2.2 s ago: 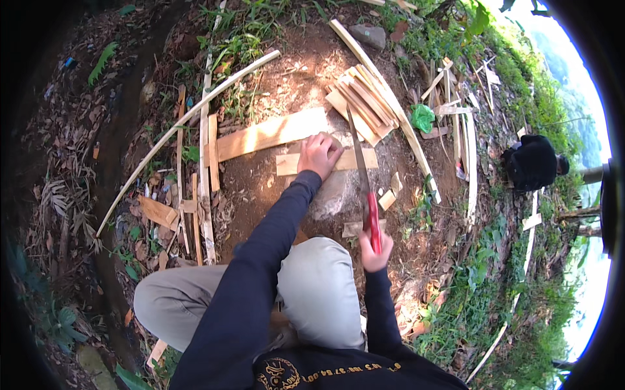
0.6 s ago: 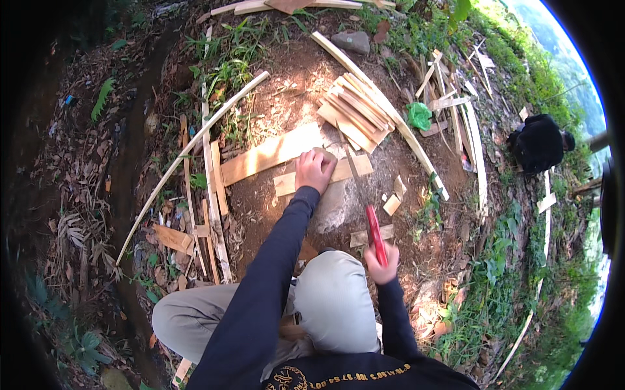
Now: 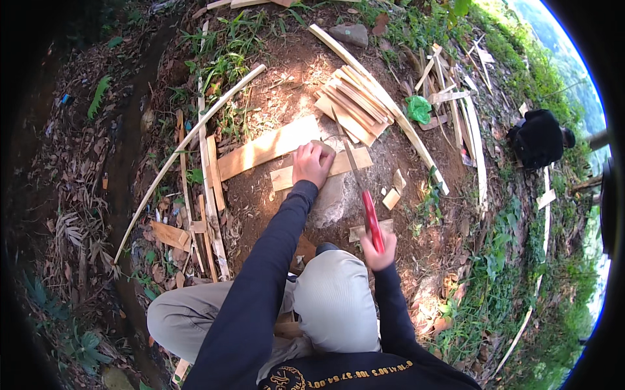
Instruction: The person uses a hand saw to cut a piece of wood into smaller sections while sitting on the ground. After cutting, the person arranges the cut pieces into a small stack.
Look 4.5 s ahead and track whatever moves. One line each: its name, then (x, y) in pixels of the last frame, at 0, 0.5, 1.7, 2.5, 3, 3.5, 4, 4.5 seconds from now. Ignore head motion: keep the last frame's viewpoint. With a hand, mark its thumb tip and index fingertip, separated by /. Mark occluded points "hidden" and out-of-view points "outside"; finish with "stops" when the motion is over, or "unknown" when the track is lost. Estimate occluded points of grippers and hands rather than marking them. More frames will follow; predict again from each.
red-handled hand saw: (362, 186) (361, 186) (363, 200) (359, 184) (363, 183) (366, 211) (355, 169) (366, 199)
right hand: (363, 237)/(369, 246) (361, 238)/(367, 248) (367, 250)/(372, 256) (361, 237)/(371, 244) (364, 236)/(371, 243) (369, 265)/(375, 271) (360, 225)/(367, 232) (367, 248)/(374, 255)

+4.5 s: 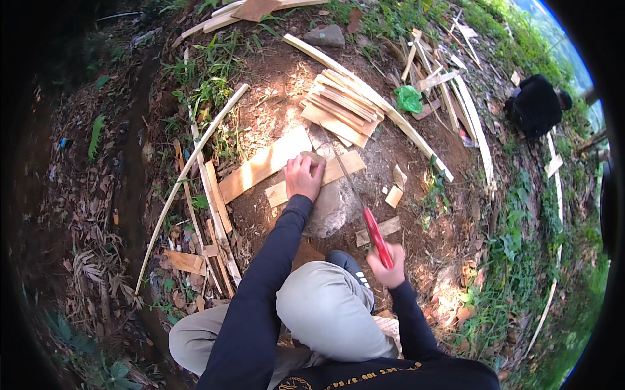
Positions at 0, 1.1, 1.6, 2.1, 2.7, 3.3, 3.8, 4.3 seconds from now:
red-handled hand saw: (362, 204) (344, 183) (363, 210) (369, 209) (354, 188) (346, 176) (364, 201) (362, 203)
right hand: (370, 252)/(379, 259) (352, 231)/(362, 239) (369, 260)/(378, 267) (380, 259)/(387, 264) (368, 247)/(377, 254) (357, 225)/(367, 232) (369, 252)/(378, 257) (368, 253)/(379, 261)

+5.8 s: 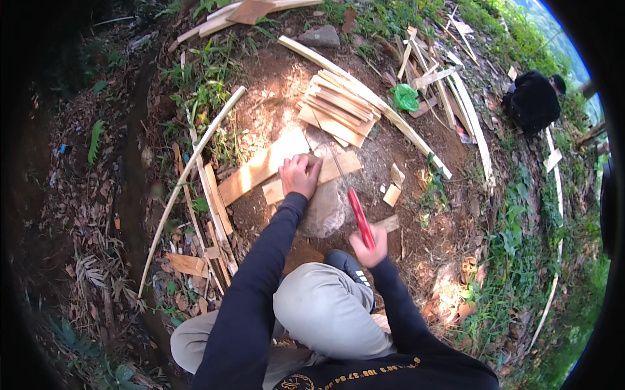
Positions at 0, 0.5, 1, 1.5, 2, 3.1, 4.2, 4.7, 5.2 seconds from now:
red-handled hand saw: (348, 187) (349, 187) (360, 225) (344, 187) (357, 215) (357, 203) (359, 193) (370, 218) (352, 197)
right hand: (353, 237)/(359, 240) (355, 238)/(363, 241) (363, 272)/(370, 276) (345, 231)/(355, 243) (360, 257)/(363, 262) (356, 253)/(363, 260) (365, 244)/(372, 249) (377, 264)/(385, 271) (364, 250)/(371, 255)

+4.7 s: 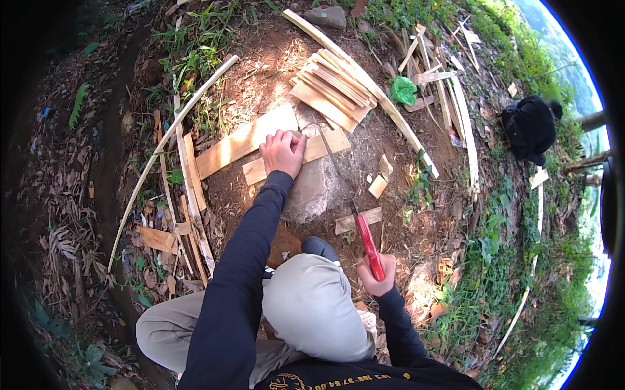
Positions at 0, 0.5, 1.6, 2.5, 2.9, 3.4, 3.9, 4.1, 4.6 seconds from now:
red-handled hand saw: (354, 209) (337, 185) (389, 197) (403, 207) (395, 196) (375, 216) (358, 206) (351, 202) (343, 195)
short wooden plank with darker grain: (285, 160) (283, 165) (281, 165) (306, 164) (294, 169) (272, 156) (274, 144) stops
left hand: (304, 139)/(292, 147) (302, 140)/(290, 148) (312, 158)/(292, 146) (283, 117)/(321, 133) (298, 134)/(302, 140) (301, 173)/(301, 147) (305, 146)/(302, 137) (304, 146)/(299, 139) (302, 143)/(297, 138)
right hand: (357, 258)/(365, 266) (345, 241)/(352, 247) (382, 245)/(387, 255) (392, 253)/(395, 260) (386, 252)/(392, 265) (372, 266)/(378, 278) (359, 258)/(363, 269) (352, 254)/(357, 263) (346, 248)/(351, 257)

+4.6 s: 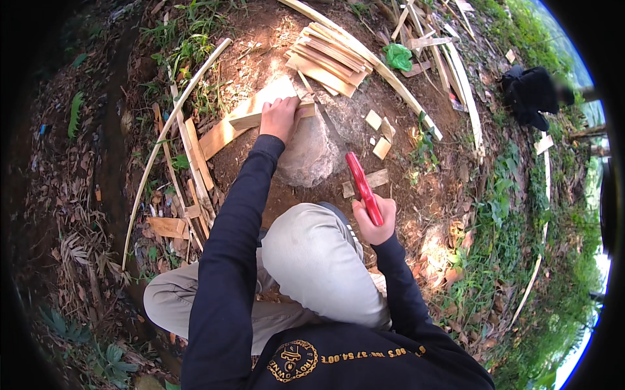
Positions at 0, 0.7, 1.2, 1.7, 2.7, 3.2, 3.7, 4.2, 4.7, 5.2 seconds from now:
red-handled hand saw: (347, 150) (338, 146) (347, 143) (359, 169) (399, 173) (394, 165) (390, 172) (410, 200) (402, 187) (385, 163)
short wooden plank with darker grain: (273, 116) (273, 114) (273, 117) (271, 117) (271, 99) (291, 93) (285, 148) (242, 155) (252, 140) (290, 91)
left hand: (302, 108)/(297, 104) (306, 108)/(299, 104) (303, 107)/(296, 103) (302, 105)/(294, 101) (306, 85)/(298, 82) (296, 79)/(285, 77) (270, 117)/(259, 118) (208, 155)/(214, 156) (233, 140)/(233, 139) (260, 116)/(258, 118)
right hand: (355, 202)/(361, 212) (349, 202)/(359, 211) (357, 195)/(367, 206) (361, 219)/(365, 223) (395, 214)/(398, 222) (389, 206)/(392, 216) (386, 212)/(390, 217) (385, 216)/(397, 214) (384, 148)/(389, 148) (318, 113)/(311, 87)

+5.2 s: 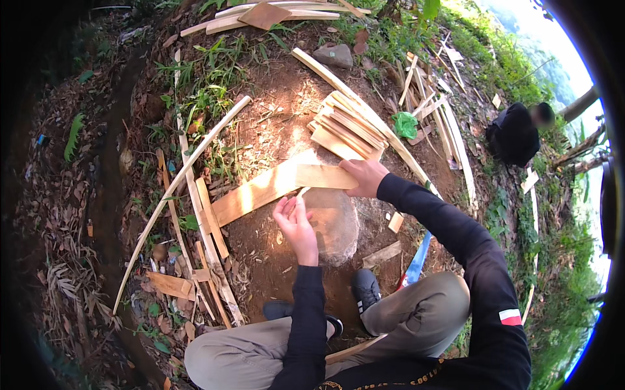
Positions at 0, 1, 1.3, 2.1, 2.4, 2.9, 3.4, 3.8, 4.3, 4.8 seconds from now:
short wooden plank with darker grain: (327, 176) (317, 204) stops
short pale wooden plank: hidden (354, 114) (366, 110) (326, 226) (324, 228) (321, 218) (326, 230) stops
left hand: (295, 200)/(290, 199) (253, 224)/(258, 225) (268, 217)/(268, 219) (301, 236)/(276, 224) (295, 233)/(274, 219) (292, 227)/(273, 211) (291, 243)/(267, 230) (280, 236)/(268, 230) (267, 237)/(259, 233) (261, 236)/(253, 231)
right hand: (347, 196)/(341, 169) (357, 130)/(362, 121) (382, 112)/(382, 113) (364, 209)/(375, 197) (363, 218)/(366, 214) (357, 200)/(359, 199) (340, 149)/(346, 133) (339, 143)/(341, 137) (321, 141)/(315, 120) (331, 121)/(325, 114)

